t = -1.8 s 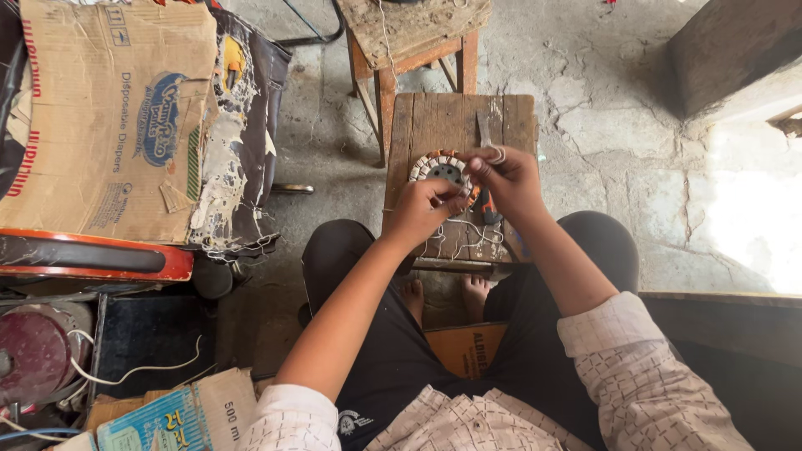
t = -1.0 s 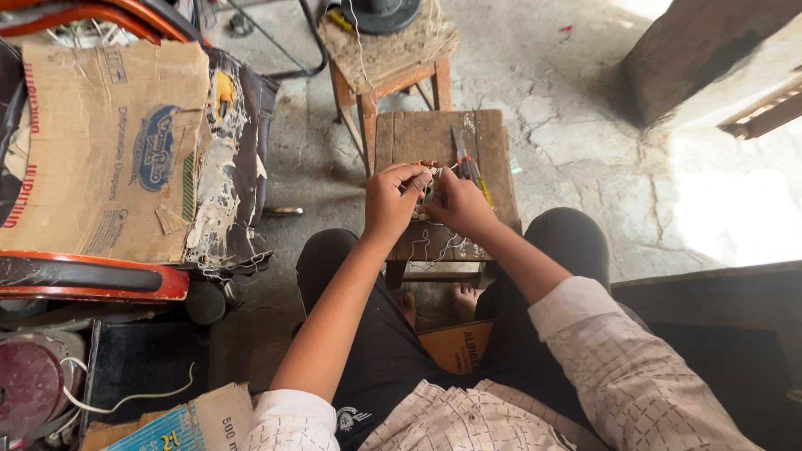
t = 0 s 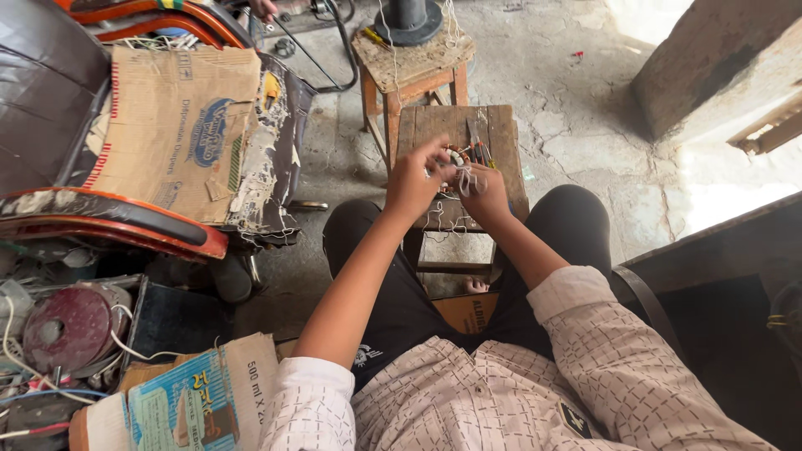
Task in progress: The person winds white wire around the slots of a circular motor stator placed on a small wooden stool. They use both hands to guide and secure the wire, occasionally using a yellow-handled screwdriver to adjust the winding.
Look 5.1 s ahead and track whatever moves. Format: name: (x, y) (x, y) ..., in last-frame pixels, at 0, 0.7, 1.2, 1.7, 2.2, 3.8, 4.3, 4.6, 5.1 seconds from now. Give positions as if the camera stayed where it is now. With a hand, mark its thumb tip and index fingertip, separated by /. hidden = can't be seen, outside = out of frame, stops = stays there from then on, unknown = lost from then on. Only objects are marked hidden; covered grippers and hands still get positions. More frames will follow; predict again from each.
white string: (469, 182) (479, 168) (494, 159) (482, 163) (472, 135) (467, 155) (468, 102) (483, 170) (502, 255)
left hand: (456, 168)/(450, 145) (433, 201)/(425, 198) (447, 207)/(445, 201) (431, 188)/(428, 179) (434, 197)/(442, 191) (468, 108)/(473, 98) (446, 140)/(442, 110) (442, 182)/(443, 162) (449, 196)/(446, 190)
right hand: (452, 181)/(450, 176) (467, 162)/(466, 159) (478, 143)/(473, 149) (464, 153)/(461, 155) (456, 124)/(453, 129) (468, 176)/(467, 153) (494, 40)/(483, 46) unknown

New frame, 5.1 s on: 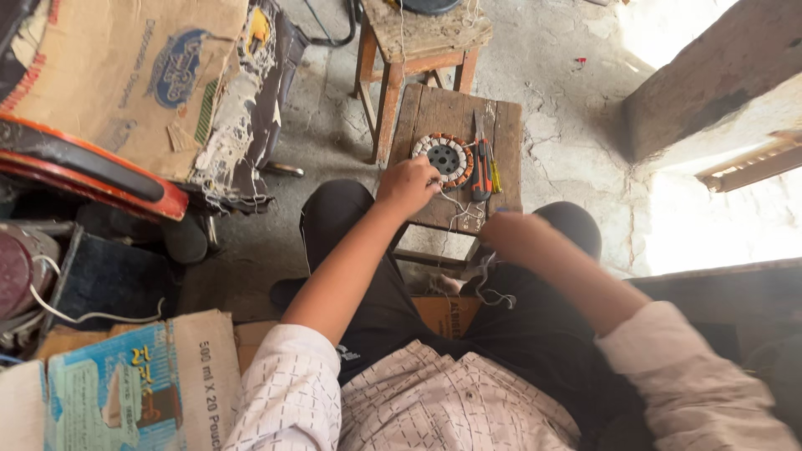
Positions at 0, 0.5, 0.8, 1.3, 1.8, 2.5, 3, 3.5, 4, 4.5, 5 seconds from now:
white string: (482, 257) (447, 218) (448, 212) (447, 222) (442, 208) (459, 188) (450, 203) (483, 176) (456, 169) (460, 200) (474, 178)
left hand: (438, 188)/(437, 181) (434, 182)/(431, 176) (438, 190)/(434, 180) (431, 182)/(431, 176) (429, 193)/(433, 177) (432, 182)/(436, 181) (445, 196)/(447, 192) (501, 159)/(499, 157) (462, 158)/(470, 138) (463, 165)/(464, 161) (456, 160)/(471, 127)
right hand: (490, 244)/(481, 242) (445, 256)/(443, 255) (452, 209)/(455, 204) (434, 185)/(436, 177) (435, 185)/(439, 188) (494, 189)/(474, 192) (474, 239)/(456, 223) (470, 181)/(474, 164) (472, 179)/(466, 171) (485, 173)/(480, 140) (470, 176)/(465, 169)

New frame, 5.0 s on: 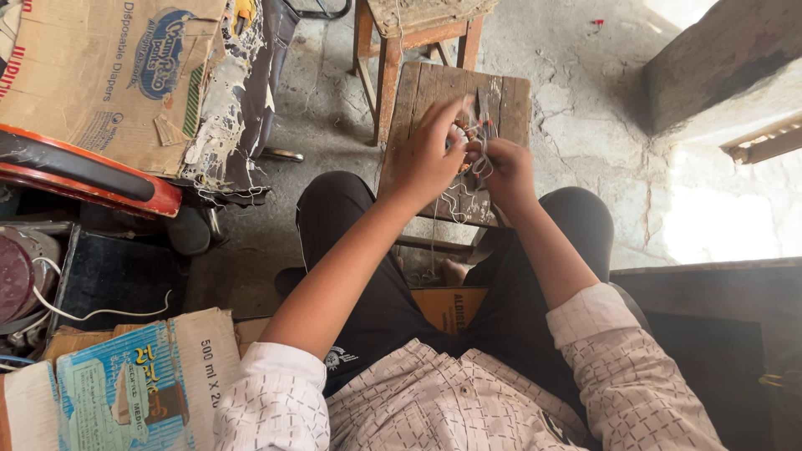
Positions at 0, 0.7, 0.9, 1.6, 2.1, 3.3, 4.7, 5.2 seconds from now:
white string: (479, 163) (465, 192) (462, 209) (485, 160) (506, 162) (487, 152) (530, 192) (487, 286)
left hand: (459, 145)/(474, 108) (493, 131)/(485, 118) (498, 139)/(495, 113) (493, 141)/(495, 112) (479, 153)/(471, 110) (482, 153)/(491, 155) (538, 154)/(545, 152) (437, 149)/(434, 141)
right hand: (475, 159)/(470, 152) (472, 171)/(470, 147) (465, 163)/(460, 152) (495, 168)/(499, 144) (508, 145)/(497, 150) (493, 152)/(493, 132) (509, 138)/(496, 139) (511, 301)/(504, 284)

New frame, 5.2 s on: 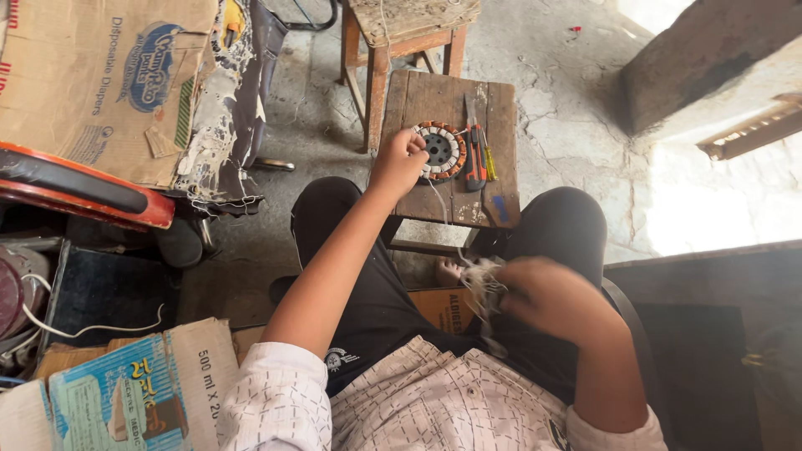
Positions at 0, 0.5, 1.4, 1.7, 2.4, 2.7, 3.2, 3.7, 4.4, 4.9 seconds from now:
white string: (481, 286) (439, 204) (439, 204) (439, 204) (439, 204) (439, 204) (439, 204) (436, 187) (445, 189) (444, 207)
round motor stator: (436, 150) (435, 151) (435, 151) (435, 151) (435, 151) (435, 151) (435, 151) (438, 149) (438, 150) (447, 165)
left hand: (427, 154)/(424, 146) (411, 199)/(386, 148) (397, 233)/(373, 180) (394, 227)/(368, 173) (403, 199)/(369, 170) (410, 195)/(377, 174) (409, 189)/(369, 158) (425, 176)/(421, 175) (423, 191)/(425, 164) (430, 201)/(430, 192)
right hand: (506, 298)/(497, 283) (545, 222)/(560, 193) (514, 291)/(528, 246) (505, 294)/(522, 250) (500, 233)/(507, 227) (505, 227)/(515, 217) (504, 223)/(519, 216) (436, 199)/(440, 195) (444, 196)/(449, 194) (442, 218)/(449, 208)

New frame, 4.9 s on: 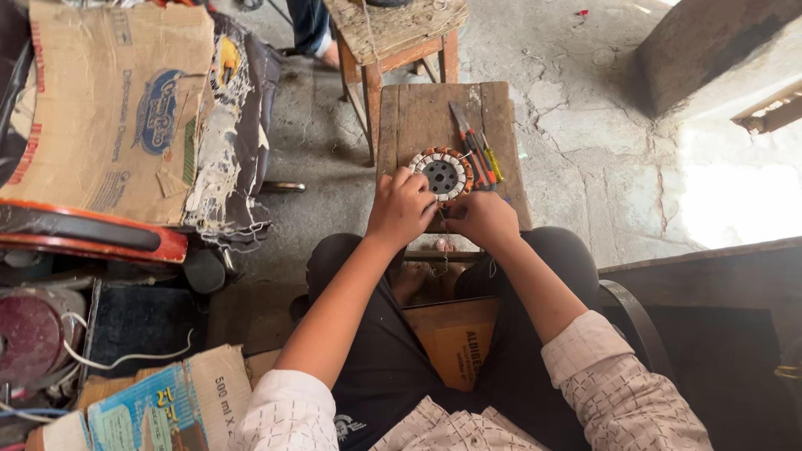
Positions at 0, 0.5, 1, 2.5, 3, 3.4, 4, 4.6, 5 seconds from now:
white string: (442, 219) (446, 220) (439, 217) (438, 215) (438, 214) (435, 205) stops
left hand: (433, 211)/(433, 203) (437, 205)/(436, 203) (424, 190)/(423, 188) (441, 203)/(438, 198) (443, 202)/(443, 198) (440, 193)/(442, 188) (447, 202)/(446, 200) (440, 189)/(444, 173) (443, 193)/(440, 189)
right hand: (447, 227)/(455, 216) (450, 207)/(454, 203) (444, 208)/(443, 206) (450, 210)/(448, 196) (450, 200)/(445, 199) (457, 201)/(449, 190) (454, 190)/(450, 182) (450, 196)/(448, 190) (453, 196)/(445, 180)

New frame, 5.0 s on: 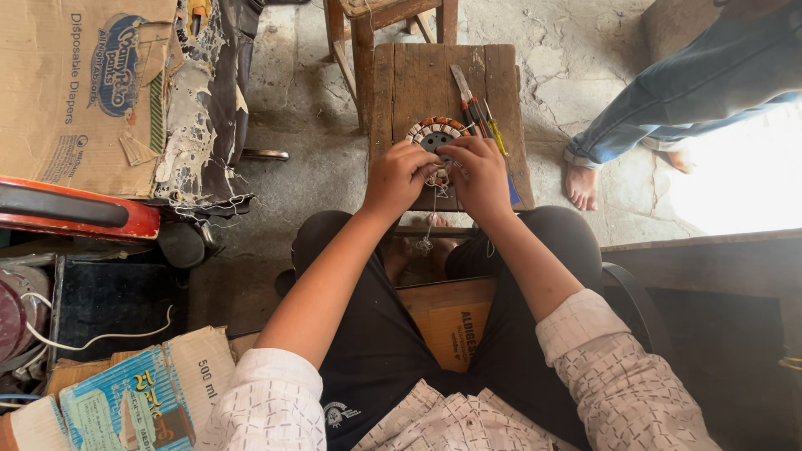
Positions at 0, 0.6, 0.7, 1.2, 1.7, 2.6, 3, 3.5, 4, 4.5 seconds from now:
white string: (439, 180) (436, 177) (437, 177) (437, 171) (441, 169) (444, 165) (459, 204) (457, 281) (488, 186) (512, 200)
left hand: (439, 167)/(436, 163) (427, 166)/(437, 156) (433, 174)/(439, 162) (437, 155)/(439, 145) (441, 168)/(438, 141) (435, 139)/(432, 129) (430, 159)/(427, 158) (448, 192)/(451, 192) (494, 179)/(496, 173) (584, 353)/(592, 351)
right hand: (449, 170)/(442, 153) (441, 167)/(441, 162) (442, 165)/(441, 160) (441, 173)/(439, 167) (446, 160)/(444, 149) (445, 170)/(452, 168) (486, 238)/(497, 232) (481, 362)/(484, 351) (496, 208)/(502, 170) (498, 189)/(495, 181)

